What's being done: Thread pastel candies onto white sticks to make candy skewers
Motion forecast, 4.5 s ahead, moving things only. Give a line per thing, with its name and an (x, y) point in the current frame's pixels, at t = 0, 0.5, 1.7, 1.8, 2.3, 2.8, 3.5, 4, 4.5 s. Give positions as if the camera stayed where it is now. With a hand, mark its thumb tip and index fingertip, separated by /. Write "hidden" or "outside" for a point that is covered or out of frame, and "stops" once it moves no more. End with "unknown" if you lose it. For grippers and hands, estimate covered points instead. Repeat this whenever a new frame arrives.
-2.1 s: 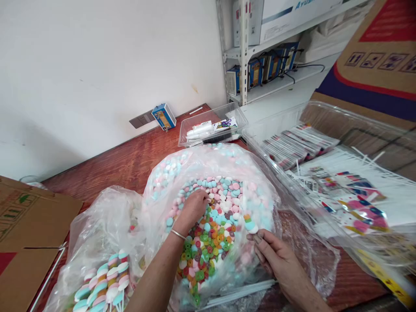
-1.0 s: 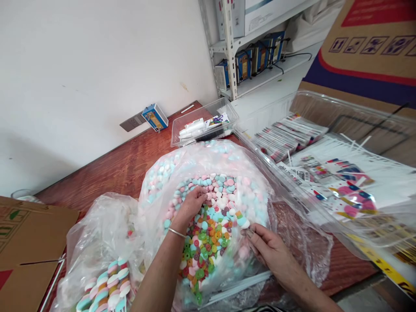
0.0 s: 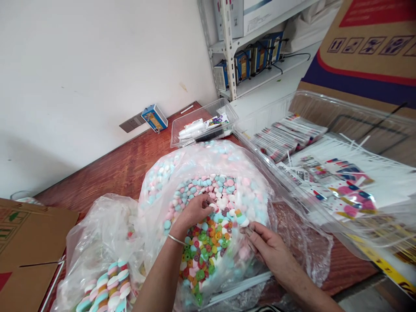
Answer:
white stick with pastel candies: (242, 221) (237, 219) (225, 274) (225, 274) (222, 271) (221, 261) (229, 239) (225, 244) (220, 248)
pink and white candy: (214, 207) (225, 232) (201, 241) (204, 241) (209, 243) (214, 250) (219, 229) (215, 235) (209, 238)
left hand: (213, 208)/(214, 208) (229, 243)/(225, 228) (207, 249)/(200, 235) (207, 247)/(202, 235) (210, 247)/(208, 239) (215, 260)/(215, 249) (185, 225)/(191, 224) (189, 232)/(193, 232) (189, 236)/(190, 231)
right hand: (246, 230)/(244, 238) (231, 237)/(234, 236) (233, 292)/(240, 311) (231, 290)/(237, 308) (224, 285)/(231, 300) (226, 272)/(224, 280) (237, 253)/(243, 266) (235, 255)/(239, 268) (232, 259)/(236, 273)

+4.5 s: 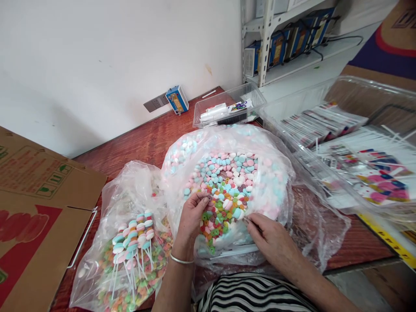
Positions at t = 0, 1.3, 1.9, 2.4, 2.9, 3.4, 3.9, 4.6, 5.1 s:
white stick with pastel candies: (237, 213) (241, 210) (243, 222) (241, 224) (240, 224) (239, 219) (237, 224) (249, 203) (249, 203)
pink and white candy: (228, 205) (231, 202) (232, 214) (230, 217) (229, 216) (228, 210) (230, 214) (242, 194) (242, 194)
small gummy ring: (209, 198) (219, 217) (214, 210) (219, 211) (221, 211) (222, 205) (226, 208) (238, 189) (238, 190)
left hand: (210, 198)/(210, 197) (219, 217)/(223, 216) (214, 210)/(216, 211) (224, 212)/(219, 214) (225, 214)/(220, 214) (222, 205)/(226, 199) (219, 207)/(229, 209) (210, 180)/(215, 177) (206, 180)/(209, 181)
right hand: (248, 222)/(250, 234) (252, 222)/(251, 229) (255, 233)/(257, 245) (254, 233)/(258, 248) (253, 233)/(258, 248) (256, 235)/(244, 230) (251, 237)/(248, 246) (256, 214)/(255, 221) (257, 214)/(253, 220)

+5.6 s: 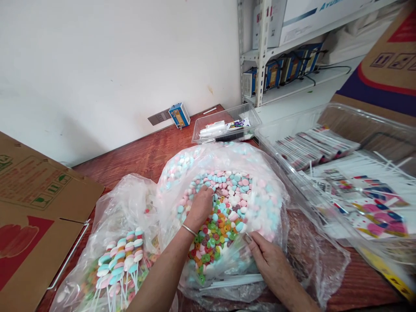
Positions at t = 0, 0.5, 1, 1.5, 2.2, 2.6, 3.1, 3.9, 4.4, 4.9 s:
white stick with pastel candies: (240, 226) (248, 221) (233, 200) (223, 198) (228, 218) (228, 229) (228, 231) (220, 233) (220, 236) (213, 236)
pink and white candy: (233, 216) (243, 210) (230, 188) (218, 187) (221, 207) (221, 215) (221, 217) (215, 219) (216, 223) (208, 222)
small gummy ring: (230, 211) (240, 202) hidden hidden (217, 201) (217, 210) (217, 211) (211, 214) hidden hidden
blue and white candy: hidden hidden (212, 202) (220, 207) (205, 200) (209, 202) (211, 205) (207, 209) (210, 212) (201, 212)
left hand: (209, 195)/(212, 198) (208, 199)/(213, 199) (217, 201)/(216, 200) (220, 207)/(220, 203) (205, 202)/(203, 197) (211, 207)/(208, 198) (214, 209)/(212, 203) (204, 201)/(205, 201) (211, 205)/(213, 209) (197, 203)/(203, 208)
right hand: (249, 239)/(246, 247) (253, 237)/(245, 239) (228, 209)/(230, 214) (223, 209)/(224, 208) (234, 228)/(234, 237) (236, 237)/(236, 249) (231, 238)/(237, 251) (227, 241)/(229, 255) (227, 244)/(225, 254) (224, 250)/(222, 250)

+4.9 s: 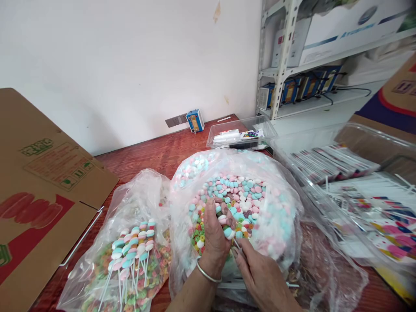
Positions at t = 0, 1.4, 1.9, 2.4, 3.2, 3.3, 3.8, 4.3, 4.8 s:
white stick with pastel candies: (229, 232) (229, 242) (229, 242) (232, 239) (124, 247) (118, 260) stops
pink and white candy: (223, 220) (221, 232) (220, 235) hidden hidden hidden hidden hidden hidden
blue and white candy: (218, 209) (215, 216) (216, 217) (220, 216) (134, 236) (124, 238) stops
white stick: hidden hidden hidden hidden hidden (235, 283) (235, 270) (236, 270) (234, 273)
left hand: (216, 200)/(221, 206) (209, 216)/(223, 218) (208, 219)/(219, 217) (213, 228)/(220, 230) (140, 238)/(134, 229) (159, 238)/(155, 227) (225, 278)/(229, 276) (223, 269)/(221, 270) (223, 278)/(221, 270)
right hand: (237, 249)/(233, 250) (235, 260)/(228, 250) (234, 262)/(224, 255) (228, 264)/(221, 248) (258, 281)/(261, 290) (254, 287)/(255, 291) (257, 287)/(248, 275) (255, 285)/(246, 273) (254, 289)/(245, 279)

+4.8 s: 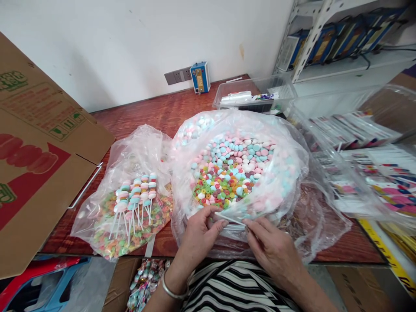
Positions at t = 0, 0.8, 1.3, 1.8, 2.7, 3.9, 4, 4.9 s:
white stick: (231, 219) (242, 196) (253, 193) (251, 192) (249, 192) (266, 190) (263, 191) (262, 193)
left hand: (223, 220)/(221, 215) (208, 192)/(212, 189) (229, 162)/(235, 165) (233, 138)/(234, 140) (238, 147)/(240, 144) (259, 195)/(251, 184) (257, 192)/(248, 184) (250, 189)/(246, 184)
right hand: (251, 229)/(242, 223) (257, 203)/(248, 200) (260, 195)/(255, 201) (260, 194)/(255, 202) (259, 193)/(255, 201) (256, 189)/(253, 189) (253, 189)/(251, 188) (252, 188)/(251, 191)

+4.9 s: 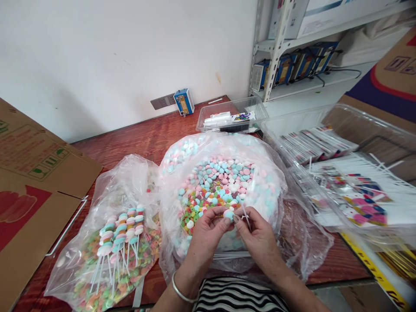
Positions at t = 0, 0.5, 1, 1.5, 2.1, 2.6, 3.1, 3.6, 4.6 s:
white stick: (246, 216) (221, 215) (222, 217) (225, 221) (233, 232) (231, 225) (219, 232) stops
blue and white candy: (229, 215) (210, 203) (211, 204) (215, 210) (229, 228) (227, 221) (214, 228) stops
left hand: (231, 218)/(229, 211) (214, 205)/(208, 200) (216, 208)/(210, 202) (217, 214)/(217, 207) (225, 239)/(229, 224) (193, 221)/(199, 216) (202, 221)/(204, 219) (203, 226)/(206, 222) (201, 220)/(199, 222)
right hand: (234, 215)/(234, 217) (235, 236)/(223, 216) (234, 233)/(220, 217) (231, 231)/(217, 219) (235, 233)/(233, 240) (236, 231)/(239, 243) (225, 236)/(223, 243) (227, 236)/(221, 242) (228, 239)/(223, 243)

